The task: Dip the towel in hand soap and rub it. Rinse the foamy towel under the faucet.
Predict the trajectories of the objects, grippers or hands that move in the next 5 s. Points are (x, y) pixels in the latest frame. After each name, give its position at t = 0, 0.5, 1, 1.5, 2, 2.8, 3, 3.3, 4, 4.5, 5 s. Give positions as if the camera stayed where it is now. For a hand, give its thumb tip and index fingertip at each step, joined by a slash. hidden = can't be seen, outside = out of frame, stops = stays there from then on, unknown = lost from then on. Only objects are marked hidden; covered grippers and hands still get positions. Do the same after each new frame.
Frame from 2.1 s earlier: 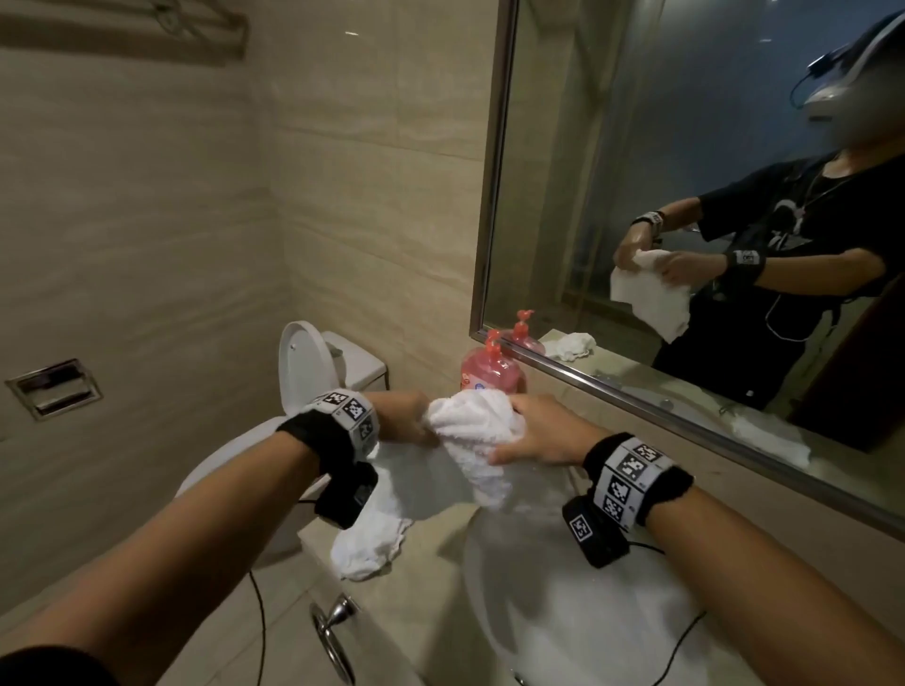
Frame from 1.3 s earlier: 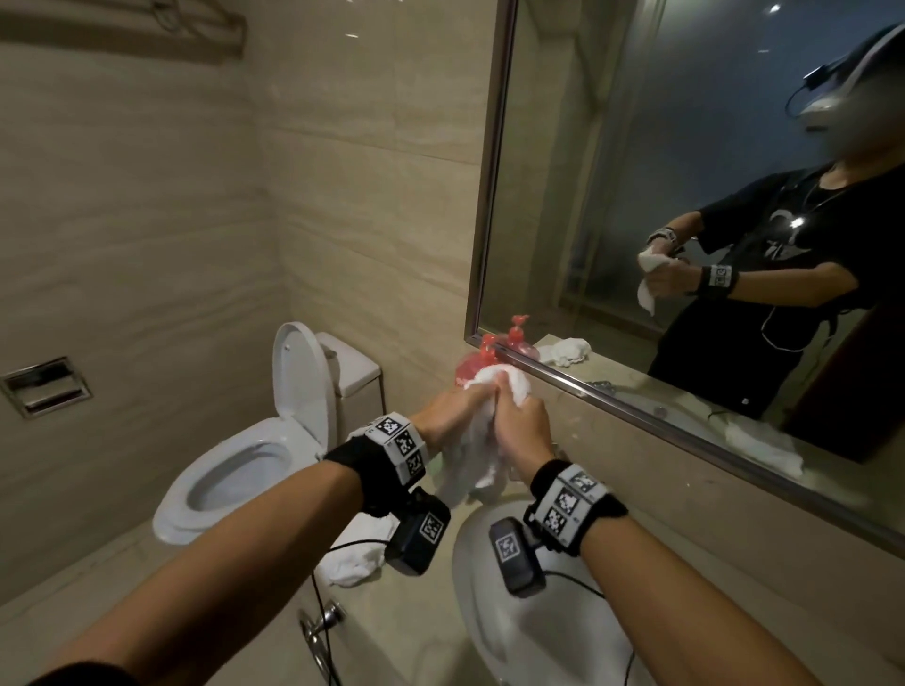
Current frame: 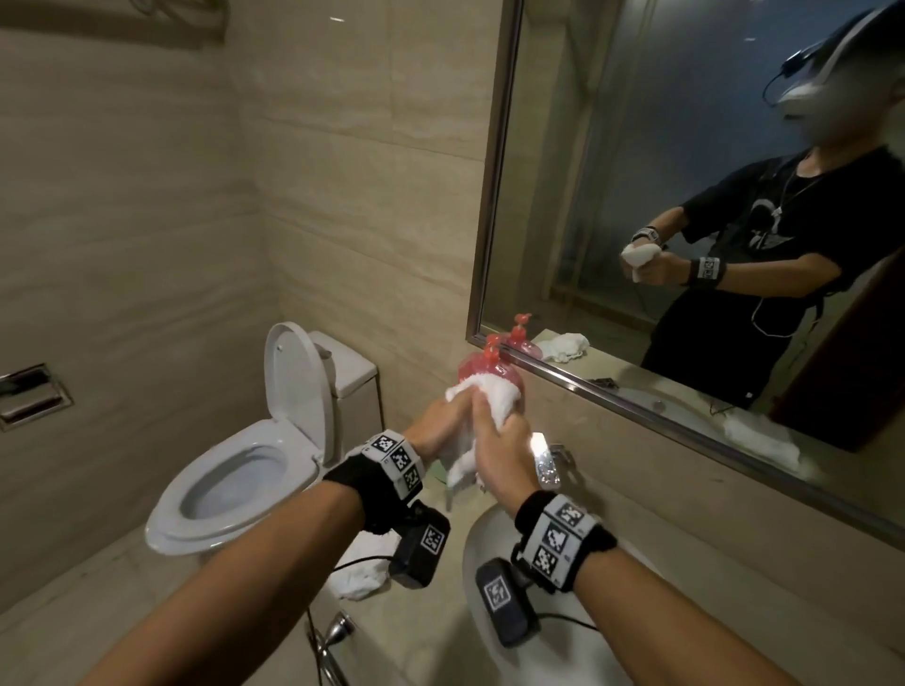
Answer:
small white towel with red flower emblem: (484, 410) (500, 496) (566, 532) (560, 497) (545, 504) (555, 513) (551, 516) (530, 506) (550, 519) (542, 517) (563, 511)
left hand: (479, 385)/(491, 417) (504, 471)/(485, 507) (542, 509)/(536, 515) (561, 492)/(551, 511) (538, 500)/(527, 498) (551, 500)/(547, 497) (536, 491)/(543, 494) (526, 496)/(514, 495) (532, 496)/(541, 498) (517, 506)/(519, 508) (541, 508)/(549, 504)
right hand: (482, 389)/(481, 403) (506, 476)/(504, 476) (591, 515)/(578, 506) (572, 480)/(562, 460) (552, 508)/(548, 505) (553, 484)/(568, 500) (557, 496)/(563, 509) (534, 498)/(532, 498) (552, 495)/(556, 511) (545, 491)/(540, 491) (563, 483)/(558, 488)

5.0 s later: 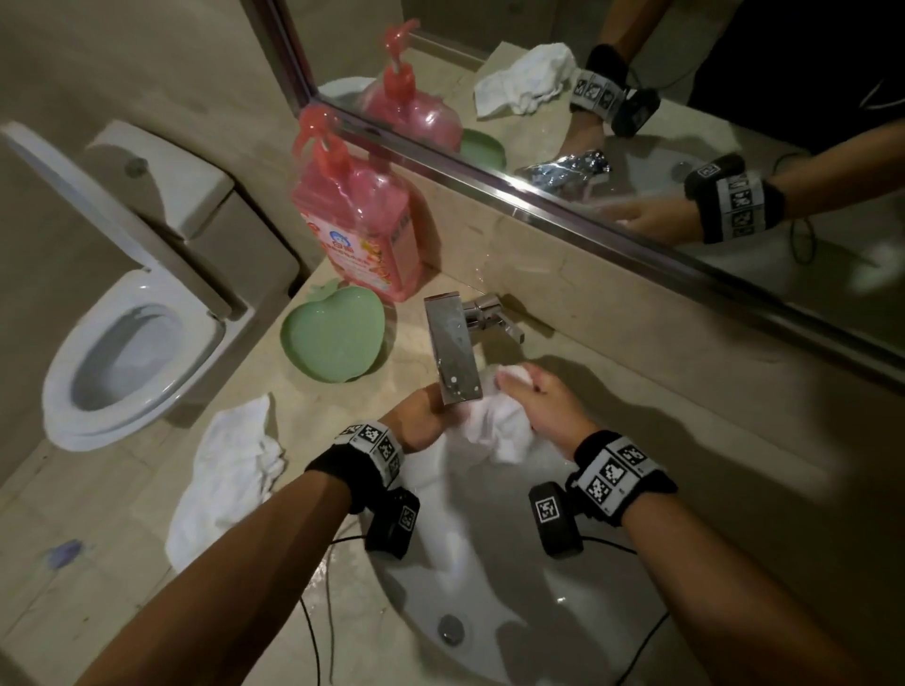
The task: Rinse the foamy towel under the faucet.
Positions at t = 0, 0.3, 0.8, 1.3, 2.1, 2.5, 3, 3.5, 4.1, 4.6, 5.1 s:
small white towel with red flower emblem: (496, 416) (462, 414) (486, 422) (482, 422) (494, 425) (485, 417) (444, 431) (453, 435) (465, 440) (449, 457) (489, 447)
left hand: (465, 412)/(475, 409) (441, 391)/(444, 395) (464, 414)/(480, 397) (455, 404)/(470, 401) (473, 404)/(480, 408) (446, 386)/(443, 401) (379, 383)/(374, 404) (463, 431)/(470, 447) (436, 443)/(438, 422) (415, 451)/(415, 425) (459, 408)/(464, 419)
right hand: (497, 376)/(492, 376) (441, 421)/(438, 400) (464, 420)/(465, 404) (489, 395)/(483, 392) (472, 405)/(478, 405) (482, 389)/(479, 387) (508, 424)/(512, 412) (464, 452)/(465, 427) (488, 418)/(461, 423) (509, 420)/(491, 434) (518, 408)/(509, 406)

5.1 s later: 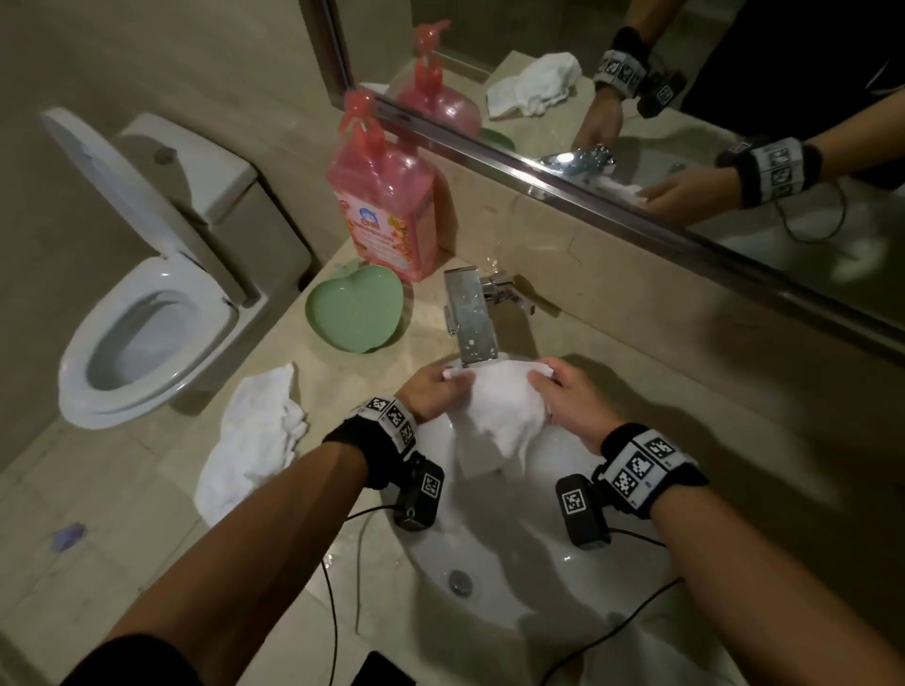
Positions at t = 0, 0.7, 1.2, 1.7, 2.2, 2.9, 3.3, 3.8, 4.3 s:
small white towel with red flower emblem: (499, 409) (448, 394) (477, 399) (495, 392) (464, 391) (504, 380) (454, 385) (482, 392) (499, 391)
left hand: (471, 373)/(475, 384) (427, 351)/(431, 372) (457, 408)/(470, 374) (470, 370)/(460, 363) (430, 386)/(431, 370) (463, 359)/(466, 348) (430, 356)/(426, 353) (446, 376)/(447, 367) (486, 376)/(492, 363)
right hand: (527, 372)/(518, 371) (492, 373)/(486, 386) (489, 362)/(486, 363) (509, 388)/(522, 369) (469, 406)/(468, 373) (527, 378)/(522, 355) (476, 386)/(470, 368) (478, 407)/(484, 376) (514, 376)/(513, 364)

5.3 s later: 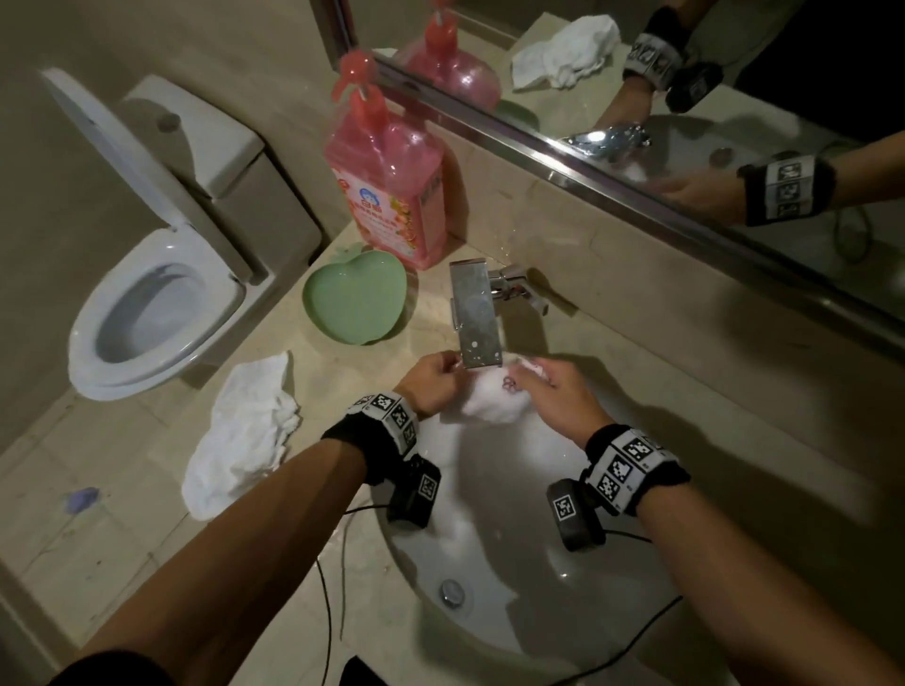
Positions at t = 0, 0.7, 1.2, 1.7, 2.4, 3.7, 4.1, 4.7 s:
small white towel with red flower emblem: (492, 392) (482, 392) (472, 389) (510, 396) (449, 381) (500, 384) stops
left hand: (479, 373)/(480, 371) (461, 354)/(462, 367) (450, 381)/(447, 371) (489, 410)/(495, 373) (420, 395)/(416, 367) (505, 411)/(502, 365) (485, 391)/(481, 379) (496, 402)/(492, 394)
right hand: (511, 367)/(507, 381) (499, 380)/(498, 381) (484, 415)/(482, 395) (520, 386)/(529, 372) (470, 397)/(474, 364) (504, 396)/(507, 365) (475, 424)/(486, 390) (490, 407)/(501, 368)

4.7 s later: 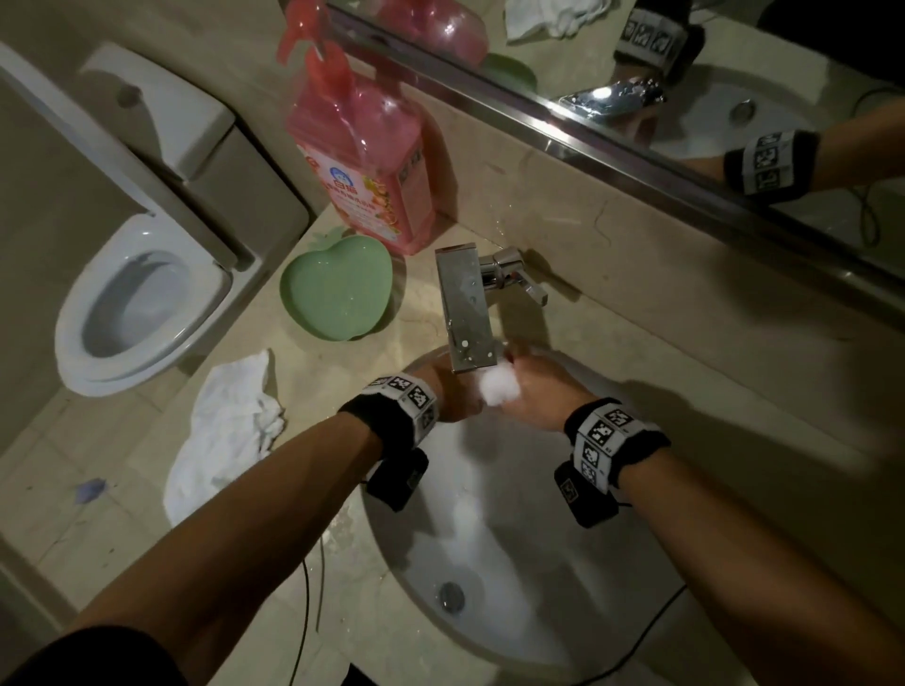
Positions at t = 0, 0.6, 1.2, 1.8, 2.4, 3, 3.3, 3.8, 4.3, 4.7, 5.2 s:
small white towel with red flower emblem: (496, 383) (457, 402) (492, 395) (430, 396) (464, 408) (504, 401) (496, 385) (471, 391) (501, 389) (498, 383) (494, 370)
left hand: (495, 399)/(490, 390) (435, 366)/(429, 375) (447, 353)/(442, 376) (373, 353)/(371, 379) (439, 373)/(431, 397) (484, 400)/(483, 376) (467, 366)/(467, 366) (448, 420)/(447, 364) (501, 408)/(503, 381) (500, 406)/(500, 387) (487, 397)/(488, 387)
right hand: (489, 404)/(500, 361) (461, 373)/(468, 404) (533, 386)/(535, 367) (487, 387)/(515, 399) (472, 375)/(483, 394) (523, 384)/(507, 372) (520, 363)/(520, 341) (482, 384)/(467, 347) (495, 423)/(510, 367) (485, 407)/(498, 391) (489, 385)/(513, 337)

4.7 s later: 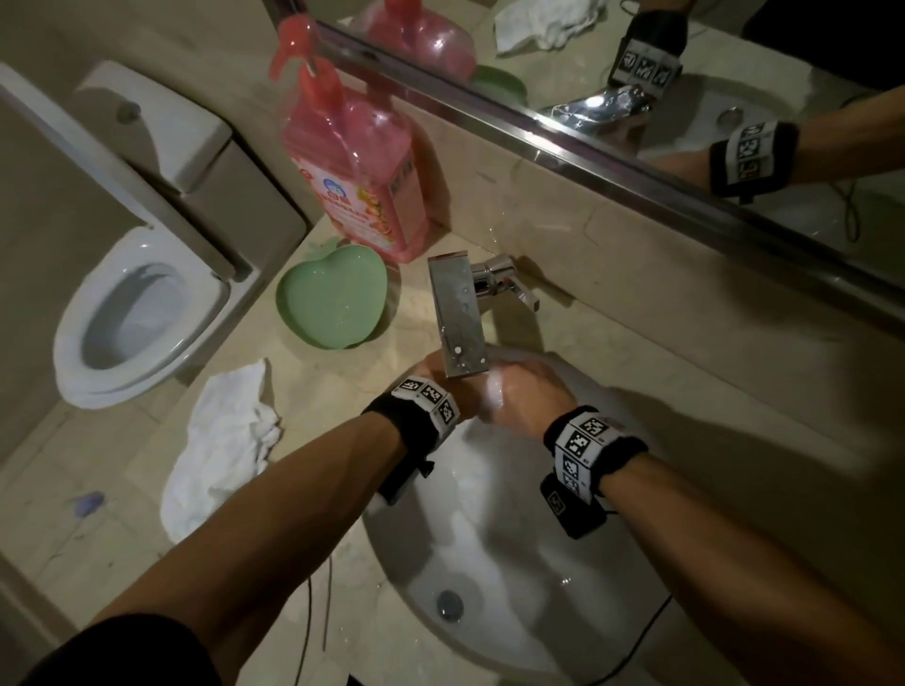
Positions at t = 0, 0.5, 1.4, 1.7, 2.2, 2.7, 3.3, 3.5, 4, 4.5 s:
small white towel with red flower emblem: (492, 389) (488, 376) (484, 404) (506, 405) (478, 394) (445, 398) (502, 393) (503, 392) (465, 394) (489, 394)
left hand: (495, 412)/(494, 392) (481, 403)/(482, 393) (458, 372)/(457, 370) (485, 376)/(489, 374) (428, 371)/(436, 354) (394, 397)/(409, 378) (478, 435)/(474, 384) (488, 425)/(484, 386) (453, 413)/(463, 356) (483, 406)/(482, 390)
right hand: (480, 413)/(492, 397) (483, 390)/(506, 342) (500, 371)/(496, 375) (517, 400)/(528, 378) (521, 393)/(504, 361) (499, 390)/(476, 374) (519, 402)/(509, 358) (521, 399)/(501, 374) (448, 435)/(449, 385) (472, 406)/(491, 392)

